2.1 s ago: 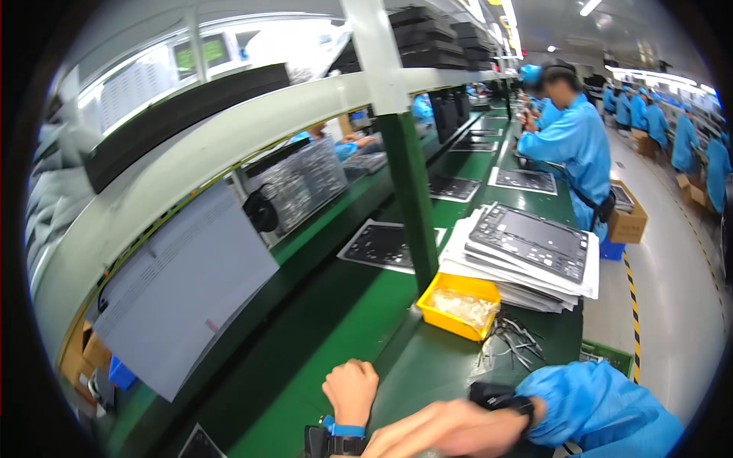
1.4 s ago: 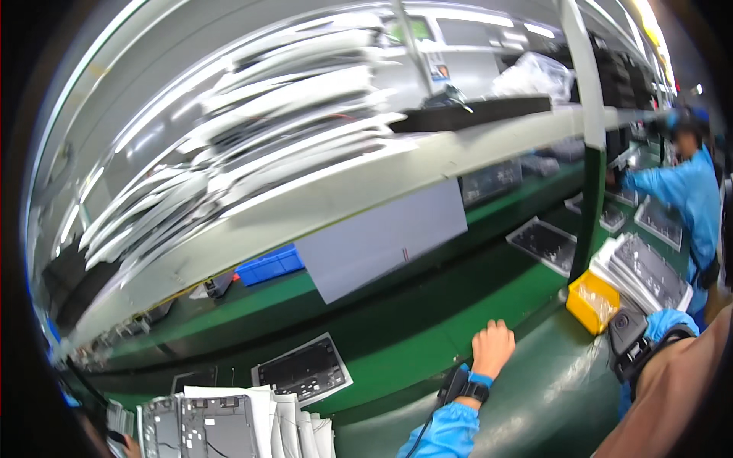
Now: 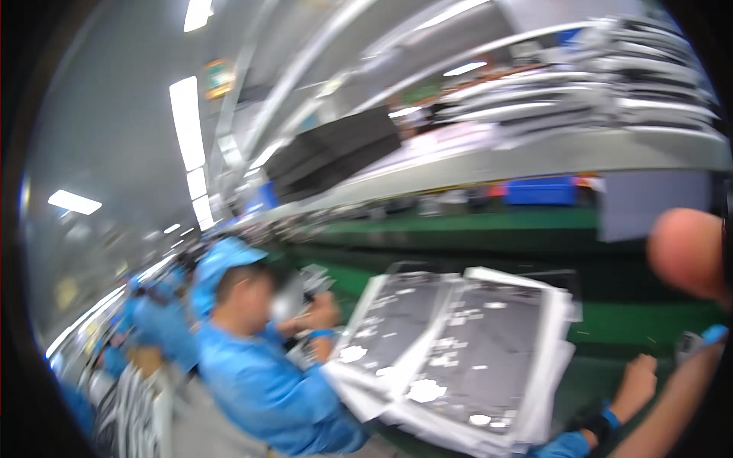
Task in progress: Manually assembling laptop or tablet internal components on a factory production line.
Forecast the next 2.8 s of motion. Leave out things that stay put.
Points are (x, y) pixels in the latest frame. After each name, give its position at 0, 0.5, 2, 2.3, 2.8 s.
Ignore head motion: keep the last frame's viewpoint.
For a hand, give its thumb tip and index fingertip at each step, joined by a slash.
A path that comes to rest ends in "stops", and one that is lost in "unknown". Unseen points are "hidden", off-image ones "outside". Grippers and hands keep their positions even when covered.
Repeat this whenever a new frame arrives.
left hand: (652, 382)/(651, 374) (626, 379)/(629, 376) (651, 366)/(653, 343) (659, 378)/(661, 362) (683, 314)/(677, 317)

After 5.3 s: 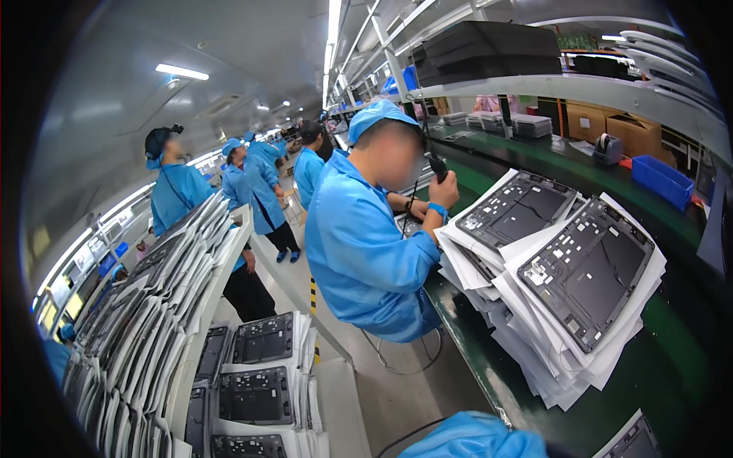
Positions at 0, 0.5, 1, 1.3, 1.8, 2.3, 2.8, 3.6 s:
thin black flex cable: hidden hidden hidden (637, 443) (637, 453) (633, 457) outside outside

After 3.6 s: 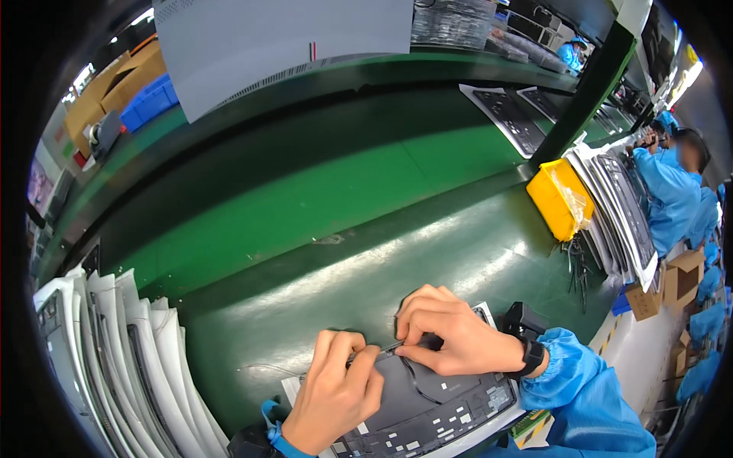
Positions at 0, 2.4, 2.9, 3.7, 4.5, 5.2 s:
dark tablet housing on white sheet: (418, 395) (407, 393) (362, 351) (248, 189) stops
dark tablet housing on white sheet: (502, 116) (502, 116) (502, 116) (502, 116) (469, 138) (410, 336)
thin black flex cable: (415, 382) (401, 405) (349, 346) hidden hidden hidden
left hand: (366, 366)/(374, 349) (345, 388)/(359, 374) (300, 317)/(316, 306) (428, 127)/(402, 144) (418, 138)/(407, 149) (413, 386)/(413, 364)
right hand: (404, 349)/(413, 342) (454, 308)/(463, 295) (453, 269)/(461, 267) (446, 264)/(456, 262) (440, 260)/(450, 260) (558, 246)/(556, 243)

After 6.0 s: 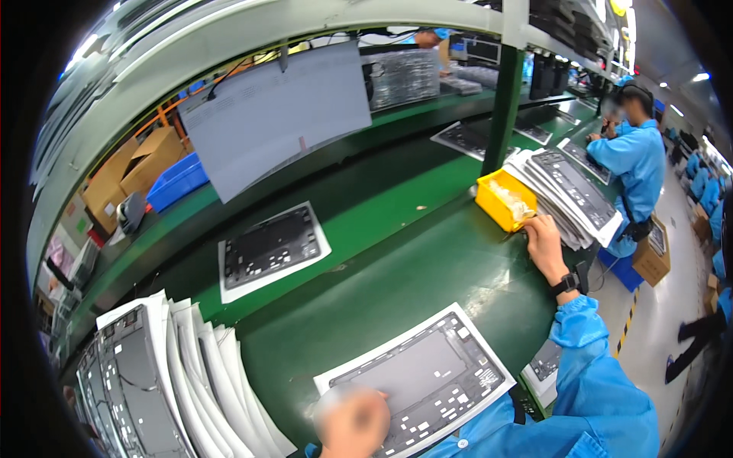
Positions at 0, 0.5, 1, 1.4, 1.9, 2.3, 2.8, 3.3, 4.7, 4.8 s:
thin black flex cable: hidden (463, 239) (375, 347) (398, 362) (400, 375) (395, 378) (407, 375) (426, 360) (409, 366) (409, 365)
left hand: (379, 403)/(382, 396) (382, 351)/(381, 342) (371, 346)/(366, 345) (387, 364)/(388, 363) (376, 359)/(380, 350) (371, 369)/(377, 358) (376, 371)/(391, 358) (378, 373)/(394, 359) (397, 360)/(394, 346) (386, 355)/(386, 340)
right hand: (528, 227)/(527, 224) (467, 236)/(463, 229) (376, 335)/(372, 330) (404, 358)/(393, 350) (408, 354)/(414, 347) (406, 354)/(413, 348) (406, 348)/(403, 341) (411, 348)/(410, 346) (415, 346)/(416, 342) (417, 346)/(417, 342)

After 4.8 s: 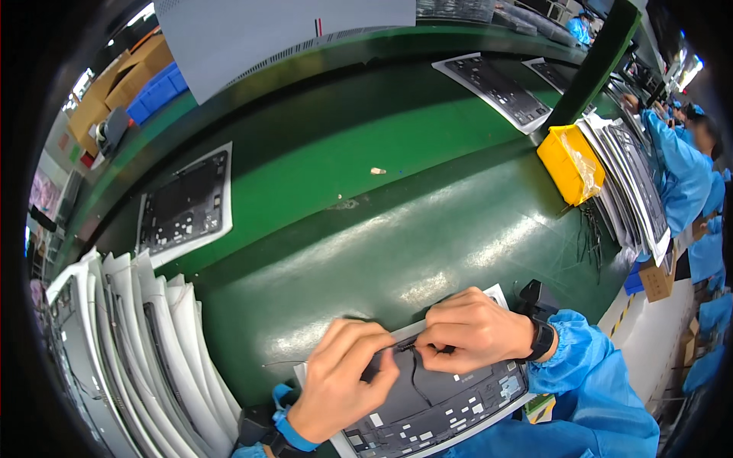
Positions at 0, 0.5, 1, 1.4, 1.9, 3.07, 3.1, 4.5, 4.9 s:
dark tablet housing on white sheet: (493, 89) (493, 89) (493, 89) (493, 89) (493, 89) (493, 89) (493, 89) (398, 345) (410, 359)
thin black flex cable: (413, 376) (407, 374) (420, 371) (428, 374) (420, 377) hidden hidden hidden hidden
left hand: (386, 354)/(390, 339) (383, 357)/(392, 345) (399, 367)/(403, 346) (402, 352)/(402, 343) (396, 352)/(391, 347) (356, 105)/(331, 117) (391, 107)/(355, 121) (431, 444)/(401, 396) outside/(433, 443)
right hand: (429, 345)/(431, 343) (432, 339)/(440, 336) (432, 339)/(432, 330) (426, 336)/(437, 331) (422, 333)/(432, 330) (419, 270)/(427, 273) (418, 270)/(426, 272) (578, 216)/(575, 207) (592, 209)/(586, 196)

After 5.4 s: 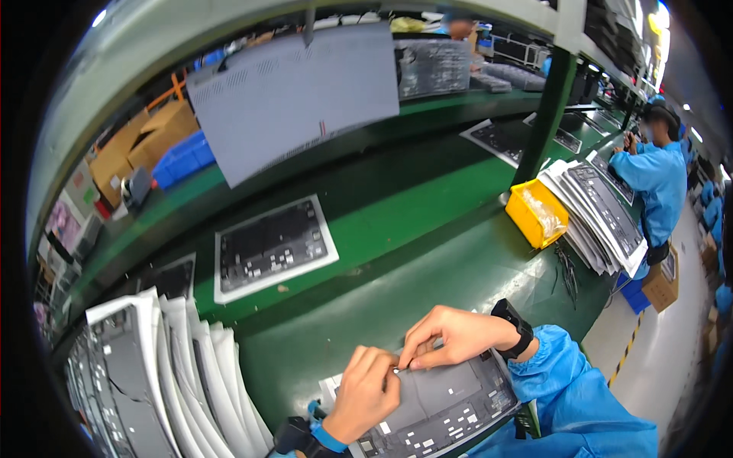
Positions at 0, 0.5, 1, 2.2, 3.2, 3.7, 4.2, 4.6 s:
dark tablet housing on white sheet: (433, 401) (433, 401) (433, 401) (433, 401) (433, 401) (433, 401) (433, 401) (416, 372)
thin black flex cable: (411, 384) (406, 372) (424, 380) (430, 376) (434, 371) (436, 371) (432, 370) (405, 359)
left hand: (391, 372)/(397, 364) (401, 375)/(397, 366) (417, 387)/(416, 379) (405, 363)/(409, 354) (412, 356)/(413, 349) (412, 359)/(412, 353) (414, 356)/(409, 346) (373, 327)/(370, 327)
right hand: (415, 369)/(401, 371) (414, 373)/(406, 360) (430, 377)/(429, 370) (432, 352)/(447, 347) (438, 343)/(450, 338) (435, 345)/(452, 339) (433, 344)/(447, 339) (444, 291)/(458, 298)

